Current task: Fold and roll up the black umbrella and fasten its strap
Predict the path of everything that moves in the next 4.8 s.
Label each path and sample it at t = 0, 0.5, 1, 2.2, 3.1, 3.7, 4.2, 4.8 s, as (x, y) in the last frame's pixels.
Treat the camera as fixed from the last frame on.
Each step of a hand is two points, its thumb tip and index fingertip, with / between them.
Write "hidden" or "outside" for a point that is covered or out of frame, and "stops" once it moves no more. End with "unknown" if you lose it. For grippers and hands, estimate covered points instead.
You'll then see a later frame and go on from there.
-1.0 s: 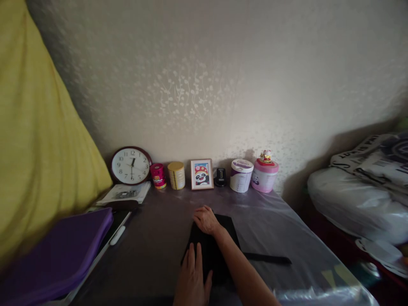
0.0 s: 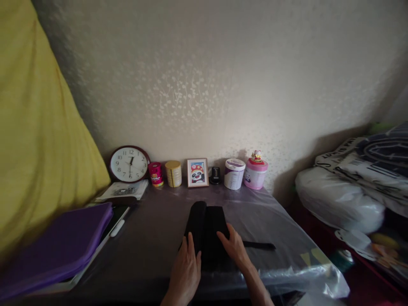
left hand: (197, 251)/(191, 235) (192, 253)/(192, 237) (191, 252)/(192, 240) (198, 253)/(196, 242) (196, 255)/(192, 235) (198, 254)/(192, 234) (196, 255)/(192, 236) (198, 255)/(195, 238)
right hand: (220, 231)/(220, 223) (195, 227)/(198, 215) (187, 231)/(189, 220) (190, 229)/(185, 229) (214, 204)/(213, 201) (219, 231)/(219, 224) (199, 234)/(200, 222) (187, 236)/(187, 225)

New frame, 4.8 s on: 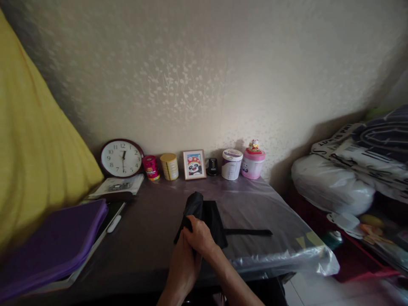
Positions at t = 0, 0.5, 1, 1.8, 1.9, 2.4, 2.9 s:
left hand: (197, 246)/(194, 230) (195, 245)/(186, 235) stops
right hand: (186, 228)/(185, 217) (184, 228)/(180, 231) (190, 223)/(185, 223) (205, 196)/(203, 192) (214, 198)/(212, 195) (215, 214)/(213, 209) (198, 227)/(197, 217)

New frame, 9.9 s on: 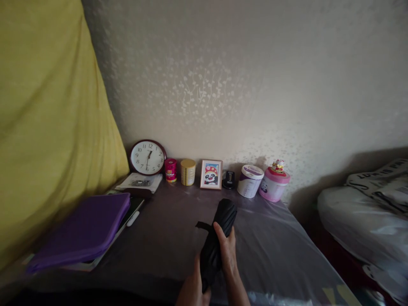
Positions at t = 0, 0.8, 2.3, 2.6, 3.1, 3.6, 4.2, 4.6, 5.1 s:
black folding umbrella: (217, 241) (216, 242) (207, 238) (208, 238) (206, 243) (208, 241) (208, 241) (209, 241) (202, 240)
left hand: (211, 287)/(203, 251) (209, 290)/(199, 249) (202, 261)/(207, 242) (201, 262)/(204, 243) (196, 269)/(194, 244) (198, 273)/(203, 245) (194, 273)/(200, 246) (189, 275)/(204, 247) (177, 260)/(185, 238)
right hand: (217, 223)/(221, 220) (216, 225)/(219, 222) (214, 241)/(212, 242) (209, 237)/(207, 235) (227, 233)/(225, 235) (209, 237)/(205, 227) (217, 242)/(214, 244) (243, 241)/(239, 244) (242, 242)/(238, 245)

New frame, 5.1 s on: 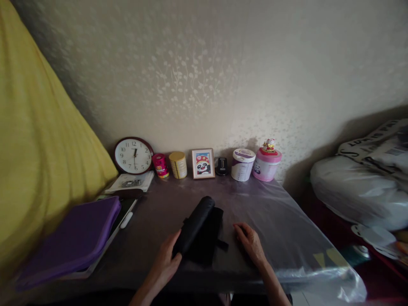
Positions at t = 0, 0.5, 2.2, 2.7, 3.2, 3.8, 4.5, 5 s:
black folding umbrella: (198, 229) (196, 228) (210, 225) (213, 228) (209, 225) (213, 225) stops
left hand: (174, 251)/(181, 230) (170, 251)/(183, 227) (187, 259)/(181, 264) (195, 255)/(190, 269) (200, 254)/(205, 242) (196, 257)/(197, 235) (198, 267)/(197, 236) (198, 266)/(199, 237)

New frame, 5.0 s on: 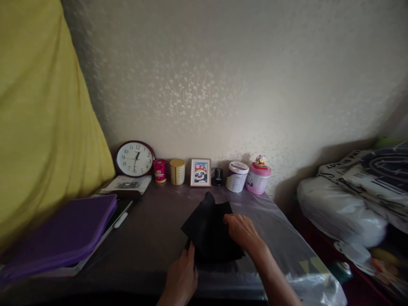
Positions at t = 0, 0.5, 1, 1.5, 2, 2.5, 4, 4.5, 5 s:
black folding umbrella: (210, 229) (210, 233) (209, 233) (209, 235) (211, 235) (211, 237) stops
left hand: (191, 268)/(194, 239) (190, 267)/(195, 239) (187, 271)/(192, 246) (194, 273)/(196, 238) (192, 279)/(196, 242) (194, 274)/(199, 242) stops
right hand: (231, 223)/(224, 225) (206, 210)/(202, 210) (189, 214)/(188, 215) (190, 213)/(188, 216) (193, 230)/(192, 233) (208, 201)/(206, 203) (205, 203)/(205, 204) (206, 200)/(206, 202) (197, 213)/(202, 215)

